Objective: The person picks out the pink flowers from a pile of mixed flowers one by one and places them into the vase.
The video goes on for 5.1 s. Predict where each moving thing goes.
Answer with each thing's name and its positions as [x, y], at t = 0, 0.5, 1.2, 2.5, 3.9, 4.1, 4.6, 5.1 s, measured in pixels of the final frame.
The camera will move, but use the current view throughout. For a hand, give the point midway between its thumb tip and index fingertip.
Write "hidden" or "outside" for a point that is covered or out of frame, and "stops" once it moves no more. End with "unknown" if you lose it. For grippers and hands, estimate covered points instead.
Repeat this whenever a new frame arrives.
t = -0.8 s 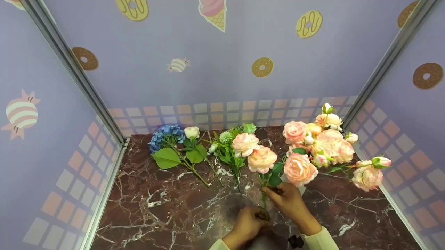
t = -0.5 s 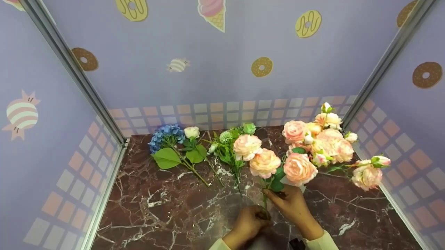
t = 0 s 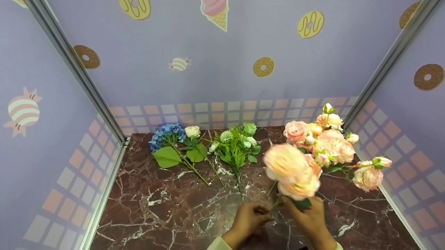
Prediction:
pink rose stem with two blooms: [295, 179] [362, 186] [406, 189] [372, 148] [357, 149] [349, 150] [324, 156] [324, 157]
left hand: [270, 212] [269, 212] [269, 212] [263, 207] stops
right hand: [281, 193] [323, 192] [356, 172] [335, 158] [328, 156] [324, 156] [306, 165] [305, 167]

